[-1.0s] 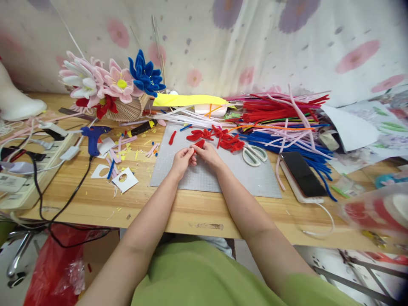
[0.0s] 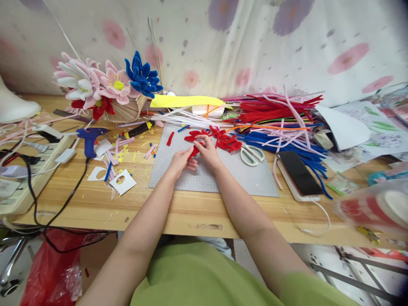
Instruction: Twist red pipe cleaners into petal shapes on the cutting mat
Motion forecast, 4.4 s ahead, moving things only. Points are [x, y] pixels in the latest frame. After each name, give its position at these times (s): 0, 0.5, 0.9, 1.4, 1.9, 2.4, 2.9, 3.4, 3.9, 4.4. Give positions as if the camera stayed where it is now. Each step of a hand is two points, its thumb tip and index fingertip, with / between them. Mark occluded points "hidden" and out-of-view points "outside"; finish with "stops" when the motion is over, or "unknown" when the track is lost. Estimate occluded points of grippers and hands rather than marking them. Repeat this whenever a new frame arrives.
red pipe cleaner petal: [194, 151] [187, 150] [183, 148] [176, 149] [175, 148] [174, 147] [177, 144] [177, 144] [181, 144] [179, 147]
left hand: [195, 146]/[195, 155] [188, 148]/[186, 149] [187, 146]/[184, 145] [183, 147]/[172, 144] [185, 149]/[179, 148] [185, 149]/[177, 147] [187, 147]/[177, 143] [186, 145]/[176, 140] [190, 145]/[184, 144] [183, 145]/[176, 143]
right hand: [194, 141]/[195, 139] [191, 143]/[197, 151] [190, 144]/[194, 152] [183, 152]/[187, 155] [183, 154]/[185, 159] [182, 153]/[185, 159] [179, 155]/[182, 160] [179, 155]/[185, 158] [182, 152]/[187, 157] [196, 140]/[195, 151]

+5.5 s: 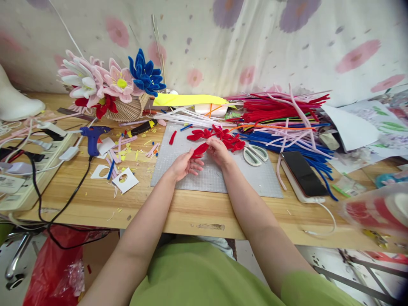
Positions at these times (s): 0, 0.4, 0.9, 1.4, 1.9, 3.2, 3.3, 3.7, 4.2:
red pipe cleaner petal: [200, 150] [200, 150] [200, 151] [200, 150] [198, 150] [197, 152] [198, 151] [194, 148] [191, 151]
left hand: [197, 147]/[203, 156] [203, 154]/[204, 158] [202, 155]/[202, 162] [202, 154]/[201, 162] [203, 152]/[201, 160] [205, 159]/[205, 162] [204, 159]/[203, 158] [196, 147]/[195, 149] [192, 149]/[193, 156]
right hand: [205, 139]/[210, 146] [200, 142]/[201, 149] [202, 139]/[196, 149] unknown

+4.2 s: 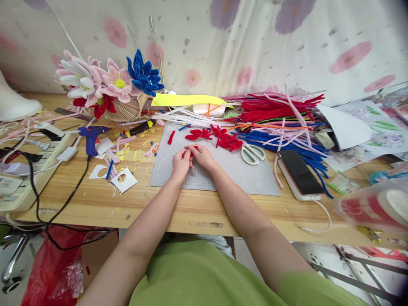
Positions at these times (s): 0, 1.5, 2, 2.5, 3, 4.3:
red pipe cleaner petal: [190, 150] [182, 144] [185, 139] [186, 142] [184, 147] [196, 134]
right hand: [187, 145]/[183, 149] [190, 145]/[189, 152] [193, 142]/[193, 150] [191, 145]/[194, 154] [197, 139]/[193, 158] [207, 135]/[200, 146]

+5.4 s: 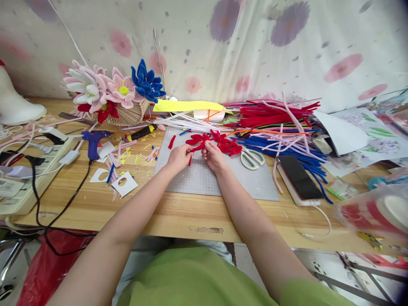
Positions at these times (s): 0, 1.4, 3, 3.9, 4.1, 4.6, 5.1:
red pipe cleaner petal: [198, 148] [202, 145] [193, 141] [186, 136] stops
left hand: [192, 153]/[194, 152] [202, 157]/[202, 161] [198, 146]/[198, 151] [180, 145]/[181, 145] [172, 147]/[171, 151] [165, 145]/[164, 148] [164, 149]/[162, 147]
right hand: [204, 142]/[206, 146] [196, 148]/[200, 150] [205, 137]/[202, 142] [253, 138]/[251, 143] [244, 143]/[244, 144] [252, 126]/[249, 123] [252, 120]/[249, 119]

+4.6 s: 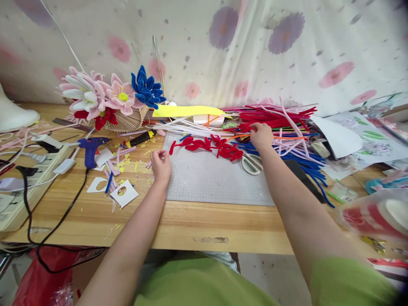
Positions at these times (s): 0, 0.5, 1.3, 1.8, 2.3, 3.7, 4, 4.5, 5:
long red pipe cleaner: hidden hidden [246, 128] [185, 135] [179, 139] [189, 155] [189, 138] [186, 140] [187, 154]
long red pipe cleaner: hidden hidden [247, 129] [188, 138] [182, 148] [198, 188] stops
left hand: [166, 152]/[165, 154] [164, 156]/[163, 153] [165, 158]/[165, 153] [176, 153]/[179, 158] [176, 163]/[173, 164] [170, 160]/[170, 161] [181, 154]/[184, 157] [189, 161]/[192, 161] [193, 162]/[194, 161]
right hand: [252, 131]/[250, 128] [252, 125]/[249, 124] [228, 132]/[226, 131] [174, 177]/[172, 179] [189, 166]/[180, 162] [203, 156]/[202, 157] [197, 142]/[195, 146] [188, 149]/[189, 147] [186, 152]/[188, 156]

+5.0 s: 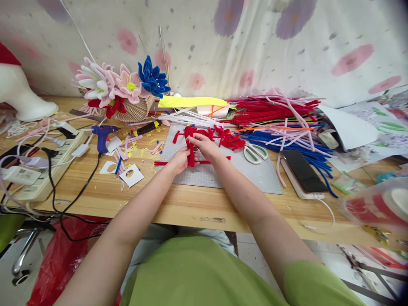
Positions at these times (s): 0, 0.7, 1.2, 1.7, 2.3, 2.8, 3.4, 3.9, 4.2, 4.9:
long red pipe cleaner: [189, 141] [190, 143] [188, 146] [187, 148] [191, 142] [192, 146] [192, 147] [185, 143] [170, 133] [185, 147]
long red pipe cleaner: [196, 162] [196, 162] [196, 162] [196, 162] [196, 162] [196, 162] [196, 162] [196, 162] [190, 162] [268, 123]
left hand: [194, 149]/[196, 148] [197, 149]/[197, 151] [192, 149]/[196, 150] [190, 151]/[195, 149] [192, 150]/[193, 155] [189, 153]/[189, 160] [186, 153]/[185, 160] [179, 150]/[179, 157] [167, 143]/[169, 150] [179, 152]/[178, 153]
right hand: [188, 138]/[190, 142] [188, 138]/[192, 143] [188, 136]/[193, 140] [189, 145]/[191, 147] [192, 146]/[187, 142] [196, 139]/[194, 138] [197, 139]/[196, 141] [199, 147]/[199, 146] [205, 164]/[205, 163] [265, 123]/[269, 122]

